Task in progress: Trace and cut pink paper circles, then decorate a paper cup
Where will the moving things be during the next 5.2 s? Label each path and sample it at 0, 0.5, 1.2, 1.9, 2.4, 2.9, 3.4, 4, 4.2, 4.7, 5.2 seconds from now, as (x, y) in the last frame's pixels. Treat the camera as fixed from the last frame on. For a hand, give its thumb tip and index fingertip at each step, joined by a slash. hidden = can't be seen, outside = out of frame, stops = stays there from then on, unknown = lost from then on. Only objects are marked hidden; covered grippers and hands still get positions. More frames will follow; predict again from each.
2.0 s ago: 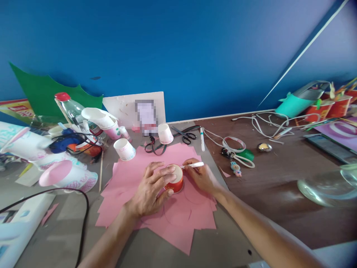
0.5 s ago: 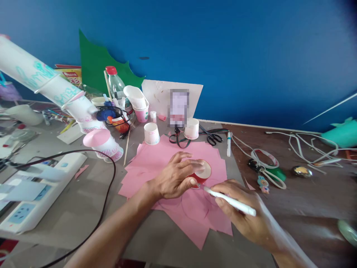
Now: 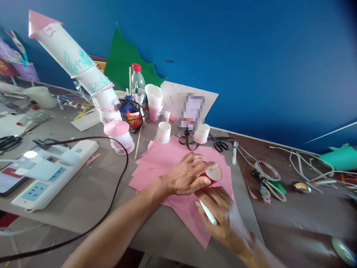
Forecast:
red paper cup: (212, 176) (211, 176) (212, 175) (211, 176) (213, 175) (213, 173) (214, 173) (213, 173) (213, 174) (212, 175) (213, 168)
white pen: (207, 211) (209, 219) (203, 212) (241, 215) (233, 144) (189, 145) (188, 148) (203, 146) (217, 151) (261, 164) (234, 166)
left hand: (210, 183)/(219, 166) (210, 184)/(218, 166) (210, 183)/(219, 167) (211, 183)/(218, 167) (214, 183)/(217, 178) (214, 186)/(217, 174) (213, 185)/(217, 174) (214, 186)/(215, 175) (214, 186)/(215, 175) (213, 187)/(215, 174) (201, 168)/(207, 154)
right hand: (201, 198)/(191, 195) (204, 205)/(195, 202) (197, 198)/(189, 194) (232, 206)/(223, 201) (227, 145)/(225, 146) (191, 159)/(196, 158) (192, 163)/(197, 164) (198, 152)/(204, 156) (210, 155)/(217, 162) (250, 163)/(242, 157) (216, 172)/(221, 156)

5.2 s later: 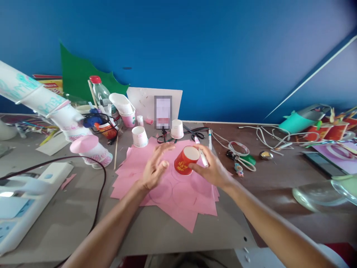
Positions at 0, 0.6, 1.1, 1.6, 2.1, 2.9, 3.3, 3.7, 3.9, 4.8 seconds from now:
red paper cup: (186, 160) (163, 163) stops
white pen: (202, 153) (177, 154) (173, 156) (174, 156) (174, 156) (174, 155) (174, 154) (174, 154) (176, 154) (180, 158)
left hand: (168, 163)/(176, 148) (136, 141)/(145, 140) (142, 143)/(152, 142) (146, 145)/(155, 144) (152, 144)/(156, 148) (150, 142)/(154, 148) (152, 144)/(155, 145) (166, 162)/(171, 154) (168, 163)/(172, 158) (167, 163)/(171, 158)
right hand: (188, 163)/(192, 147) (164, 165)/(167, 147) (162, 167)/(163, 151) (162, 167)/(166, 151) (162, 167)/(166, 151) (161, 166)/(166, 150) (161, 166)/(166, 150) (162, 165)/(166, 151) (166, 166)/(169, 148) (177, 162)/(172, 154)

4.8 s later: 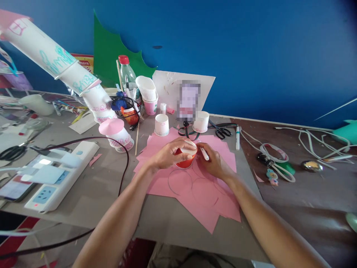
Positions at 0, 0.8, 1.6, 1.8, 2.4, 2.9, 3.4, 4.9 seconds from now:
white pen: (204, 153) (204, 154) (209, 151) (221, 141) (213, 146) (212, 149) (212, 152) (180, 184)
right hand: (200, 156)/(194, 147) (199, 157)/(194, 148) (201, 149)/(198, 143) (216, 139)/(209, 135) (206, 144)/(204, 149) (205, 146)/(203, 150) (205, 149)/(201, 153) (176, 176)/(171, 173)

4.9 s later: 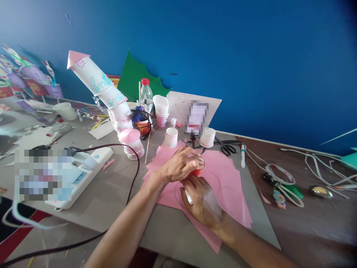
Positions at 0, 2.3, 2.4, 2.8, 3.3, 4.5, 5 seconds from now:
red paper cup: (196, 167) (196, 167) (196, 167) (196, 168) (198, 167) (230, 154) (225, 148)
white pen: (188, 196) hidden (188, 140) (204, 145) (249, 160) (253, 152) (247, 145)
left hand: (200, 164)/(206, 169) (202, 166)/(203, 168) (202, 166)/(204, 167) (203, 167)/(204, 167) (201, 165)/(204, 165) (180, 149)/(182, 146) (180, 152)/(182, 151)

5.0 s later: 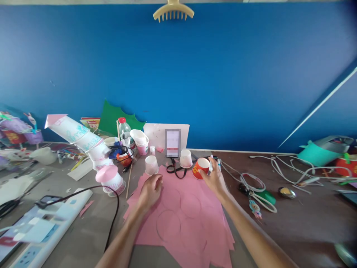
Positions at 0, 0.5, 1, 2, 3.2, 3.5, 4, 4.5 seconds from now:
white pen: (214, 164) (221, 176) (215, 168) (181, 184) (176, 187) (176, 187) (164, 185) (152, 182)
pink paper sheet with traced circles: (192, 216) (192, 216) (192, 216) (192, 216) (192, 216) (190, 219) (206, 204) (206, 185)
left hand: (161, 180)/(164, 178) (159, 180)/(163, 179) (160, 182)/(164, 183) (161, 184)/(165, 185) (162, 184)/(165, 187) (161, 184)/(164, 188) (161, 180)/(164, 181) (167, 181)/(173, 178)
right hand: (200, 168)/(207, 158) (214, 180)/(216, 169) (206, 172)/(208, 160) (179, 192)/(175, 181) (200, 209)/(198, 191) (206, 203)/(199, 191) (228, 188)/(223, 181) (234, 185)/(229, 179)

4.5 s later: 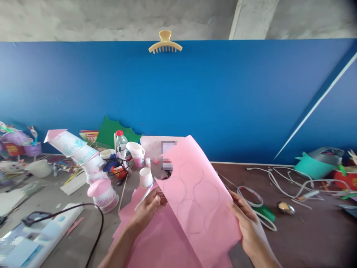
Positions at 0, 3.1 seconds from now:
right hand: (227, 200)/(224, 193) (231, 212)/(219, 203)

